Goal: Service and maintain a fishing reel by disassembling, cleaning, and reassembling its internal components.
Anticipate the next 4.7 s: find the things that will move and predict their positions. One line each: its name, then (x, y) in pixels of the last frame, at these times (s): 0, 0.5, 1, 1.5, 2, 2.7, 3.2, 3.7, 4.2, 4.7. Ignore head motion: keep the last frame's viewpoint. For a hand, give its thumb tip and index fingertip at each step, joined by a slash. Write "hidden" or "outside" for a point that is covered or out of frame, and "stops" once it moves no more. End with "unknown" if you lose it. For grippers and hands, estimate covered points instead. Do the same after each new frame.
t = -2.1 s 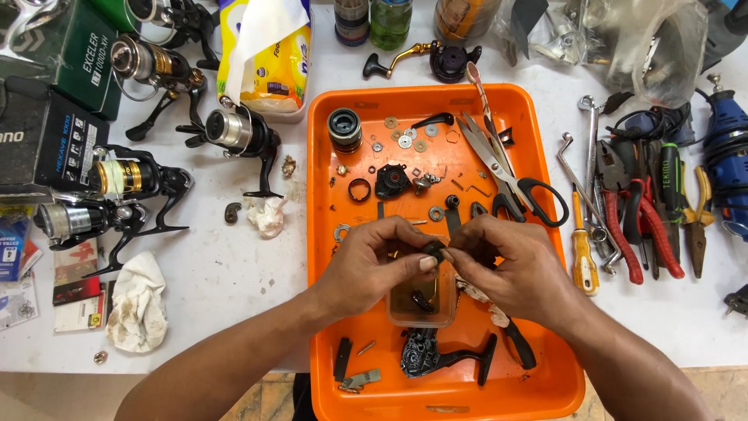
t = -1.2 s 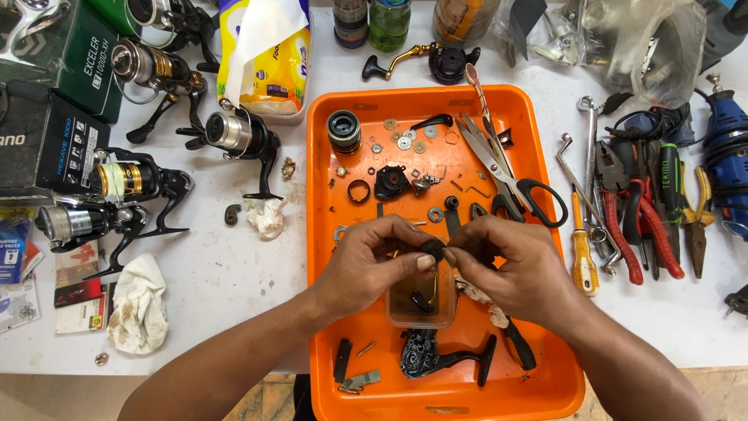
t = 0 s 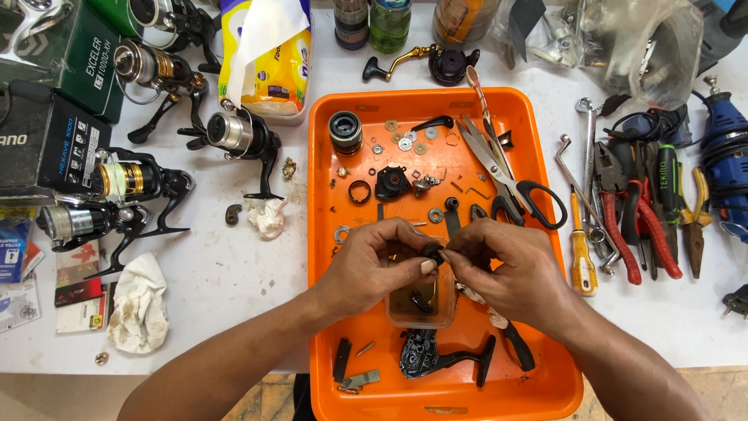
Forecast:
small dark piece of sandpaper: hidden hidden hidden (447, 247) (444, 245) (446, 245) (446, 246) (446, 247) (463, 240) (445, 249)
right hand: (447, 252)/(450, 248) (447, 252)/(449, 248) (447, 254)/(449, 250) (454, 254)/(454, 244) (448, 249)/(444, 238) (454, 253)/(456, 244) (452, 256)/(454, 248) (453, 256)/(453, 248) (467, 247)/(471, 241) (452, 259)/(452, 247)

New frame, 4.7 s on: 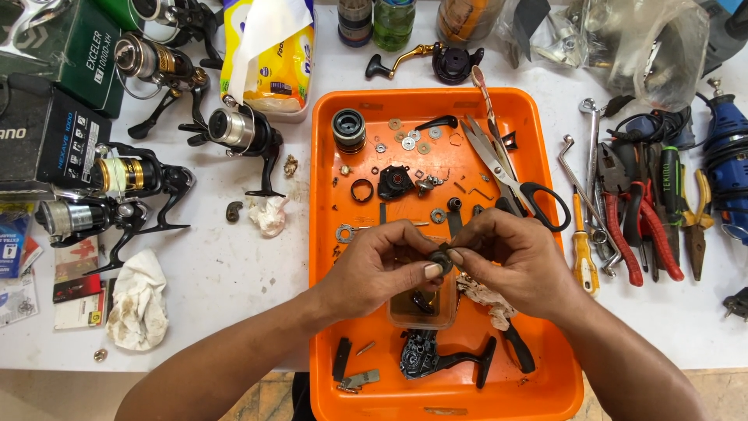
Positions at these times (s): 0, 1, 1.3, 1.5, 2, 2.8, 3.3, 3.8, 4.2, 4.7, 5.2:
right hand: (453, 257)/(453, 245) (451, 254)/(451, 246) (452, 254)/(453, 244) (446, 256)/(449, 247) (448, 252)/(450, 242) (452, 251)/(463, 260) (446, 253)/(461, 264) (467, 261)/(479, 266) (463, 256)/(459, 244) (452, 249)/(450, 242) (450, 255)/(453, 247)

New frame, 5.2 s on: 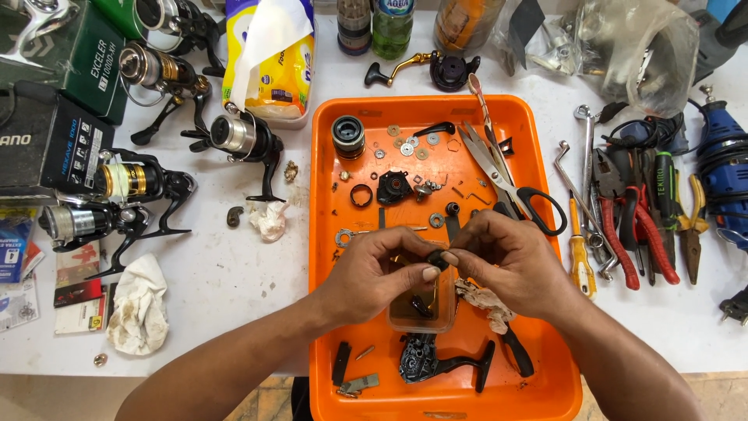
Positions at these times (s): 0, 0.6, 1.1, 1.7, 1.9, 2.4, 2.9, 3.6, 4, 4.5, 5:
left hand: (437, 275)/(440, 261) (440, 275)/(445, 262) (439, 277)/(443, 263) (439, 276)/(444, 262) (441, 275)/(445, 260) (441, 275)/(446, 260) (439, 272)/(445, 259) (437, 271)/(443, 256) (438, 271)/(444, 256) (432, 267)/(436, 254) (428, 261)/(430, 251)

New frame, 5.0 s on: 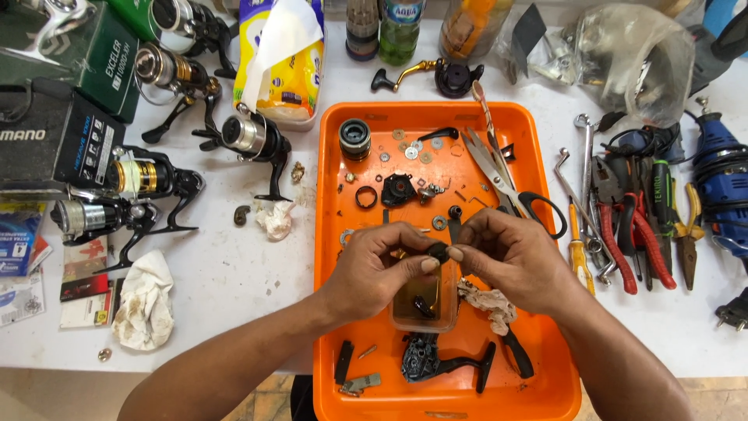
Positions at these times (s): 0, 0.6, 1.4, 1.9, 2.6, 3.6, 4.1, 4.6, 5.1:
right hand: (454, 254)/(460, 253) (454, 254)/(456, 253) (452, 252)/(454, 262) (457, 251)/(459, 266) (456, 255)/(461, 267) (461, 244)/(458, 255) (451, 249)/(460, 263) stops

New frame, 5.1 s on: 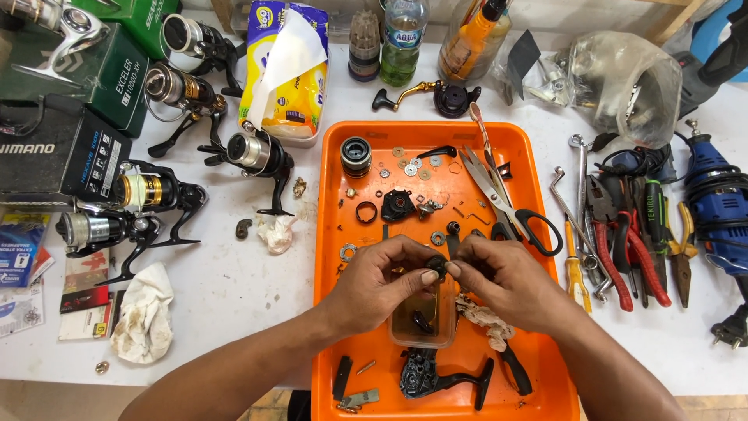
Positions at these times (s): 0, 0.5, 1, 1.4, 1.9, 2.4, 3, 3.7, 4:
small dark reel gear with shaft: (436, 268) (442, 277) (441, 273) (446, 280) (443, 275) stops
left hand: (433, 278)/(438, 259) (439, 283)/(447, 270) (437, 286)/(449, 267) (440, 287)/(451, 274) (438, 283)/(449, 270) stops

